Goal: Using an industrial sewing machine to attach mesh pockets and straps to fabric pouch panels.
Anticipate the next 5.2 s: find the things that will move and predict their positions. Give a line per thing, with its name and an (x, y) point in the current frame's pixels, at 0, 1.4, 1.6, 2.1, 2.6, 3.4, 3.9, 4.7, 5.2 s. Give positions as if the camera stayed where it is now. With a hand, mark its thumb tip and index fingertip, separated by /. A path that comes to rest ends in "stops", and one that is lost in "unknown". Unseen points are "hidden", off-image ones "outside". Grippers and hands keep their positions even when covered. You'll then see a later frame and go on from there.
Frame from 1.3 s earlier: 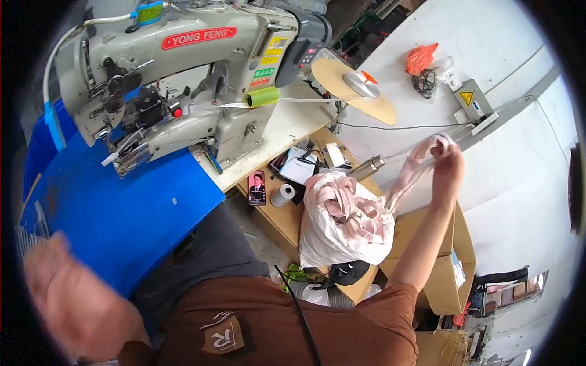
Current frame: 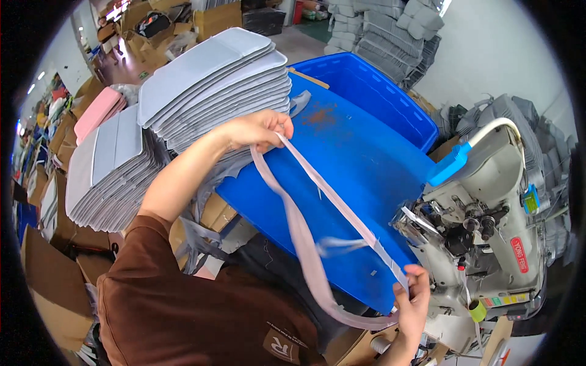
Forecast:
pink zipper strap loop: (320, 238) (340, 211) (339, 210) (347, 220) (340, 211) (348, 255) hidden hidden hidden
grey mesh-pocket panel with pink back: (108, 146) (108, 146) (108, 146) (108, 146) (91, 149) (281, 249) (309, 243) (309, 244) (314, 233)
left hand: (281, 149)/(287, 140) (369, 225)/(375, 209) (360, 219)/(366, 215) (237, 171)/(234, 157) (91, 155)/(87, 145) (365, 185)/(377, 181) (376, 220)/(384, 215) (372, 233)/(369, 226) (376, 214)/(377, 209)
right hand: (394, 287)/(412, 268) (375, 266)/(396, 252) (373, 241)/(378, 236) (372, 246)/(366, 249) (371, 229)/(369, 236) (372, 230)/(367, 221) (360, 243)/(363, 227) (360, 246)/(361, 231) (361, 247)/(363, 240)

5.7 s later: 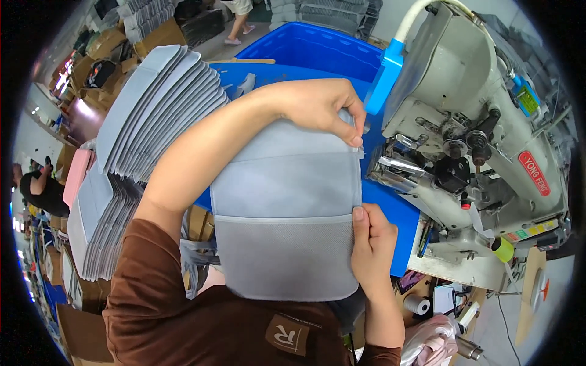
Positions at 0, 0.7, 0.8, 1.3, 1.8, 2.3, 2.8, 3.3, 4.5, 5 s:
pink zipper strap loop: hidden hidden hidden hidden (339, 238) (346, 227) (311, 121) hidden (263, 199) (293, 207)
grey mesh-pocket panel with pink back: (286, 206) (311, 181) (312, 177) (321, 174) (322, 145) (329, 141) (317, 187) (302, 171) (330, 215) (321, 216)
left hand: (356, 147)/(353, 140) (378, 118)/(389, 99) (369, 114)/(375, 84) (344, 241)/(368, 220) (350, 195)/(366, 183) (338, 175)/(364, 163) (376, 222)/(381, 194) (342, 239)/(365, 222) (393, 202)/(397, 184) (329, 298)/(349, 271)
right hand: (354, 208)/(351, 212) (390, 169)/(377, 185) (390, 169)/(379, 189) (381, 205)/(373, 200) (370, 198)/(369, 192) (379, 176)/(377, 186) (379, 201)/(386, 191) (374, 210)/(373, 200) (379, 201)/(386, 189) (382, 197)/(376, 186)

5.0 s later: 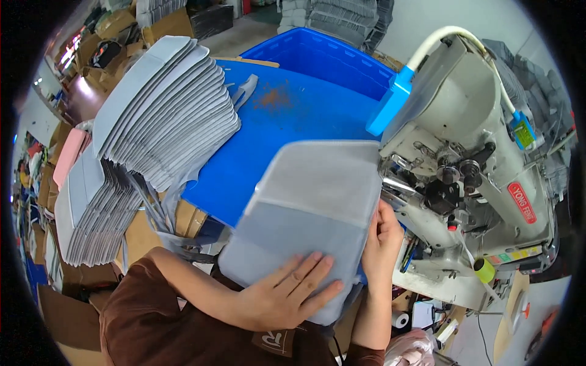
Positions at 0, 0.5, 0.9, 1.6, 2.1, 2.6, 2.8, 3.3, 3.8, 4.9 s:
pink zipper strap loop: (283, 213) (314, 223) (340, 231) hidden hidden (340, 254) (350, 244) hidden hidden hidden
grey mesh-pocket panel with pink back: (309, 224) (301, 168) (315, 163) (309, 163) (305, 186) (305, 184) (310, 184) (304, 194) (312, 179) (307, 157)
left hand: (312, 305)/(333, 280) (317, 249)/(343, 228) (330, 204)/(357, 194) (347, 204)/(368, 180) (376, 227)/(388, 198) (325, 235)/(340, 213) (323, 234)/(337, 213) (338, 254)/(359, 231) (339, 228)/(359, 208) (342, 195)/(365, 178)
right hand: (371, 212)/(366, 200) (355, 239)/(359, 218) (360, 222)/(360, 202) (371, 212)/(372, 201) (364, 226)/(365, 213) (333, 283)/(321, 264) (341, 262)/(340, 234) (361, 242)/(366, 217) (353, 225)/(356, 213) (369, 192)/(370, 199)

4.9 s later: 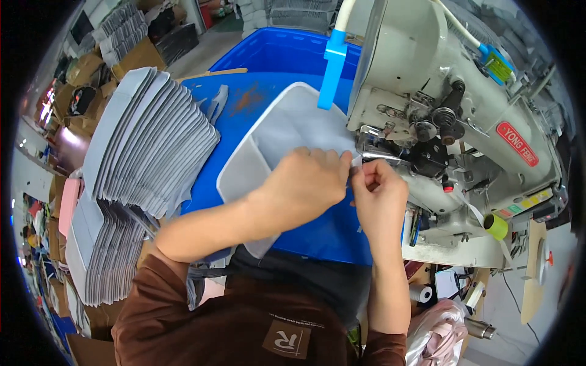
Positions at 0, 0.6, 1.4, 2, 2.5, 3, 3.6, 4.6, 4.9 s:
grey mesh-pocket panel with pink back: (284, 151) (311, 208) (295, 213) (285, 204) (285, 200) (285, 200) (287, 166) (284, 107) outside
left hand: (327, 180)/(347, 158) (368, 286)/(376, 269) (256, 202)/(240, 176) (235, 208)/(244, 186) (224, 209)/(236, 192) (224, 208)/(236, 189) (241, 165)/(254, 152) (264, 94)/(267, 98) (194, 25)/(194, 23)
right hand: (356, 171)/(360, 178) (365, 180)/(363, 171) (365, 180)/(355, 175) (444, 195)/(435, 195) (353, 203)/(353, 180) (352, 203)/(352, 180) (370, 185)/(365, 171) (345, 218)/(345, 216) (342, 216)/(344, 214)

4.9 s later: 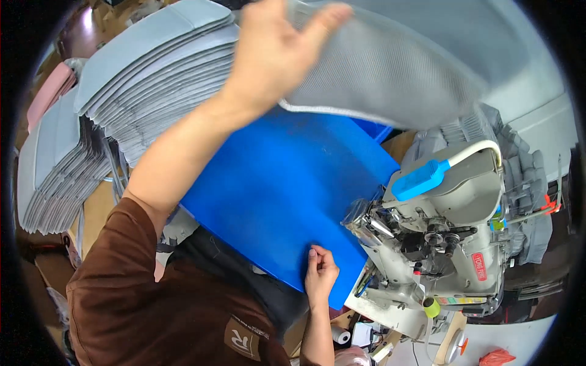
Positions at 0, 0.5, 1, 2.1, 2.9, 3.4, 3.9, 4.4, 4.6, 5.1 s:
pink zipper strap loop: hidden (285, 144) (278, 244) (270, 244) (254, 238) (327, 250) (317, 237) (314, 251) (312, 259) (310, 268)
grey mesh-pocket panel with pink back: (403, 55) (284, 164) (290, 226) (282, 219) (268, 220) (309, 234) (305, 246) (307, 244) (303, 228) (302, 244)
grey mesh-pocket panel with grey back: (142, 46) (142, 46) (142, 46) (142, 46) (175, 19) (166, 202) (276, 202) (276, 282) (285, 274) (295, 284)
left hand: (345, 33)/(336, 25) (197, 88)/(197, 55) (287, 228)/(307, 211) (227, 243)/(231, 231) (142, 64)/(147, 43) (193, 134)/(215, 115) (213, 228)/(213, 221) (283, 229)/(284, 215) (292, 240)/(290, 229) (296, 261)/(293, 248)
right hand: (313, 251)/(315, 249) (306, 243)/(318, 220) (365, 286)/(376, 282) (283, 290)/(297, 275) (298, 272)/(306, 257) (257, 246)/(260, 226) (272, 242)/(281, 223) (334, 277)/(343, 276) (329, 276)/(336, 274) (333, 285)/(335, 280)

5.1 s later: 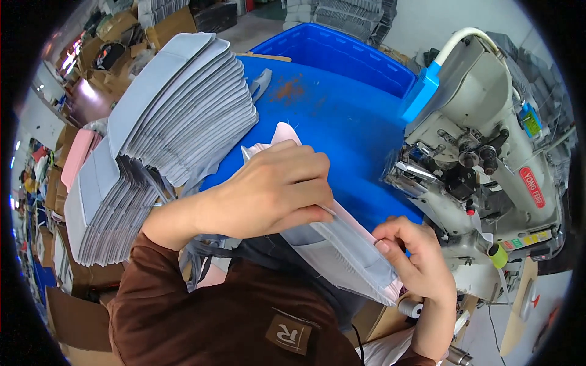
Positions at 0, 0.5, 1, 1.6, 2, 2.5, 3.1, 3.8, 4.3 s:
pink zipper strap loop: (357, 236) (351, 238) (346, 222) (306, 219) (352, 232) (351, 229) (354, 214) (383, 196) (383, 183)
grey mesh-pocket panel with pink back: (339, 210) (324, 204) (330, 187) hidden hidden hidden (361, 288) (380, 260) (375, 236)
grey mesh-pocket panel with grey back: (330, 247) (327, 246) (320, 239) (323, 236) (286, 225) (300, 227) (324, 216) (341, 192) (347, 166)
left hand: (325, 223)/(318, 209) (325, 224)/(313, 203) (298, 177)/(294, 170) (284, 180)/(285, 157) (269, 146)/(261, 124) (303, 169)/(291, 148) (364, 166)/(363, 152) (396, 140)/(409, 132) (359, 243)/(384, 223)
right hand: (376, 244)/(376, 238) (368, 254)/(375, 245) (383, 261)/(392, 258) (368, 264)/(373, 257) (331, 251)/(341, 250) (340, 249)/(350, 245) (363, 226)/(367, 207) (397, 189)/(396, 178) (397, 196)/(396, 185)

